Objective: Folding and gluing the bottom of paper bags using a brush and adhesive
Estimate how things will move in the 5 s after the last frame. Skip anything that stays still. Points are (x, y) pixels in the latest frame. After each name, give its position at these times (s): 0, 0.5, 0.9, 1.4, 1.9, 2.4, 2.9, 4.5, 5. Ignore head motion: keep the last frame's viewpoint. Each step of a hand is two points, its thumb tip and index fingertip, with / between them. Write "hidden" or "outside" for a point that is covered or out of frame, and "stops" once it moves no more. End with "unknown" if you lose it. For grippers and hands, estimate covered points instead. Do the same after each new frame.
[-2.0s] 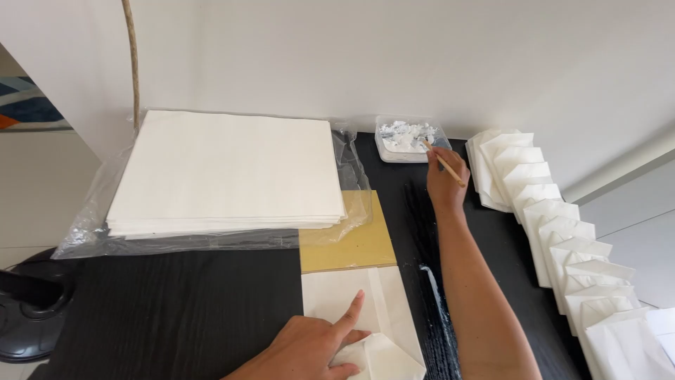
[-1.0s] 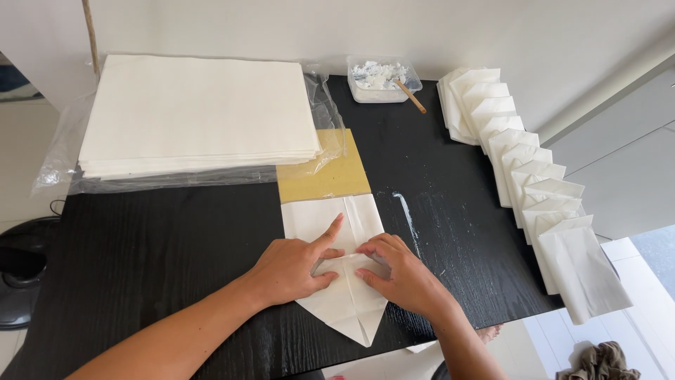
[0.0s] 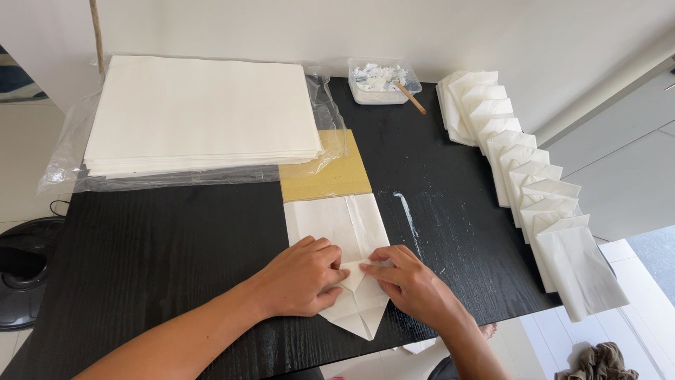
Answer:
wooden-handled glue brush: (409, 96) (409, 96) (409, 96) (409, 96) (409, 96) (409, 96) (409, 96) (417, 68) (411, 72)
left hand: (340, 291)/(341, 278) (344, 345)/(355, 291) (352, 295)/(351, 280) (345, 339)/(324, 310) (346, 315)/(330, 313) (356, 299)/(344, 296) (357, 288)/(355, 286) unknown
right hand: (380, 275)/(362, 270) (383, 321)/(356, 284) (362, 293)/(359, 272) (364, 294)/(370, 293) (368, 310)/(381, 317) (365, 290)/(370, 274) (453, 125)/(463, 94) (437, 66)/(434, 64) (430, 70)/(425, 70)

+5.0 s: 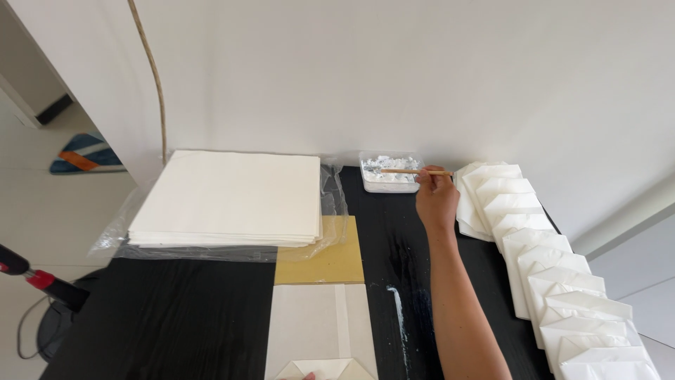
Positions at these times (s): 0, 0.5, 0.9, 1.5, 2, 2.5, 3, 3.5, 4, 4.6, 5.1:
wooden-handled glue brush: (411, 171) (458, 160) (469, 243) outside outside outside outside outside outside outside outside
white paper bag with folded flaps: hidden (321, 347) (317, 357) (313, 361) stops
right hand: (424, 172)/(420, 171) (503, 158)/(490, 162) (479, 234)/(479, 226) outside outside outside outside outside outside outside outside

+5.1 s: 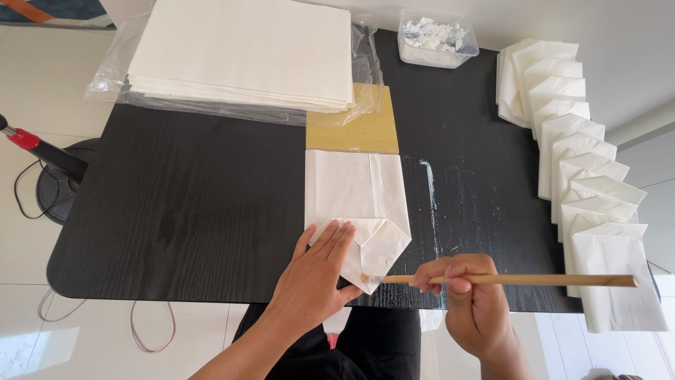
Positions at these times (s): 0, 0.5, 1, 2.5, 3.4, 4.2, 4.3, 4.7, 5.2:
wooden-handled glue brush: (498, 279) (530, 287) (493, 284) (536, 257) (446, 245) (465, 243) (474, 244) (521, 253) (464, 283)
left hand: (360, 292)/(352, 228) (359, 291)/(352, 229) (361, 293)/(352, 228) (362, 290)/(352, 227) (360, 291)/(350, 227) (360, 293)/(339, 215) (361, 293)/(340, 214) (359, 293)/(344, 218) (370, 298)/(346, 220)
right hand: (458, 276)/(451, 280) (506, 293)/(494, 286) (449, 286)/(449, 284) (486, 251)/(488, 257) (405, 254)/(412, 252) (454, 234)/(444, 243) (463, 235)/(453, 244) (495, 241)/(488, 254) (419, 279)/(419, 279)

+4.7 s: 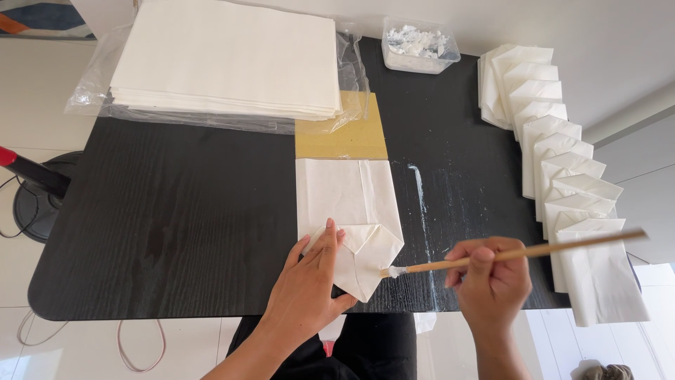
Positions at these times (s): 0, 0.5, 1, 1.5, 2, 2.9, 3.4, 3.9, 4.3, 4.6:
wooden-handled glue brush: (510, 253) (457, 286) (480, 266) (491, 330) (525, 318) (466, 355) (473, 353) (485, 353) (504, 357) (499, 327)
left hand: (355, 300)/(336, 225) (365, 304)/(339, 227) (367, 305)/(337, 224) (362, 306)/(338, 226) (367, 317)/(341, 231) (352, 315)/(345, 246) (352, 316)/(345, 247) (349, 315)/(345, 246) (347, 313)/(345, 246) (345, 321)/(340, 241)
right hand: (485, 243)/(479, 256) (413, 284)/(414, 283) (466, 255)/(454, 266) (451, 320)/(443, 314) (496, 310)/(481, 303) (456, 357)/(442, 344) (467, 359)/(454, 340) (477, 355)/(460, 341) (480, 355)/(456, 343) (463, 321)/(457, 308)

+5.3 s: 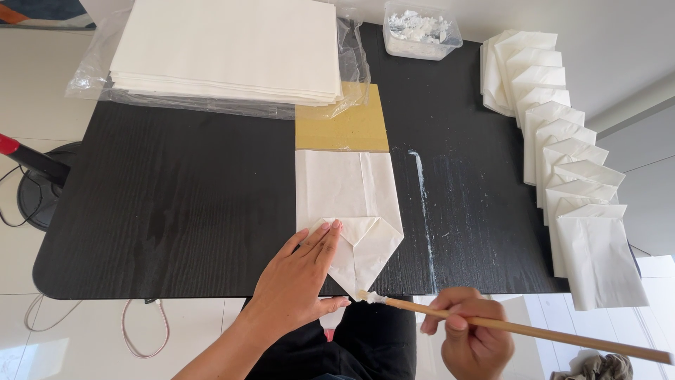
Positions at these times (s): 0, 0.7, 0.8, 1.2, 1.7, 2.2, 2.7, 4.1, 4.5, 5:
wooden-handled glue brush: (515, 328) (496, 333) (499, 335) (452, 330) (425, 354) (452, 335) (468, 337) (484, 261) (536, 290) (397, 348)
left hand: (348, 303)/(340, 226) (349, 303)/(339, 227) (348, 302)/(340, 228) (348, 303)/(339, 228) (349, 303)/(340, 227) (329, 294)/(341, 230) stops
right hand: (453, 318)/(451, 315) (441, 322)/(440, 320) (452, 326)/(448, 324) (432, 338)/(438, 323) (427, 364)/(431, 357) (423, 336)/(430, 321) (455, 347)/(451, 333) (461, 256)/(459, 256) (506, 279)/(504, 278) (395, 362)/(408, 369)

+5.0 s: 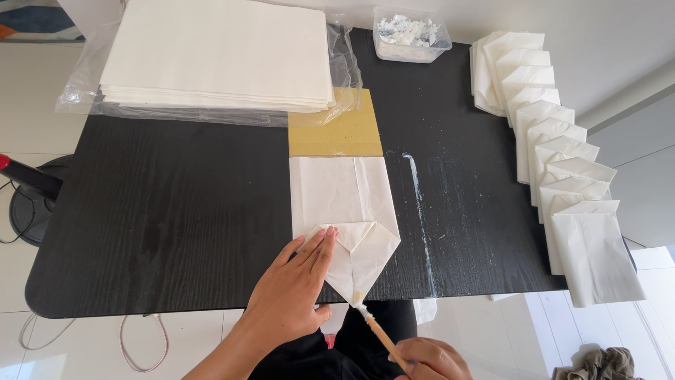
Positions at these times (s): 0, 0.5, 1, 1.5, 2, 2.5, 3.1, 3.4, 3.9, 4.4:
wooden-handled glue brush: (395, 355) (463, 328) (464, 342) (392, 358) (448, 326) (475, 347) (398, 344) (405, 352) (394, 360) (393, 352)
right hand: (394, 369)/(407, 375) (420, 320)/(419, 311) (472, 354)/(471, 361) (399, 366)/(404, 379) (415, 323)/(413, 312) (454, 344)/(449, 338) (398, 372)/(406, 358) outside/(423, 375) (403, 358)/(409, 379) (404, 353)/(407, 372)

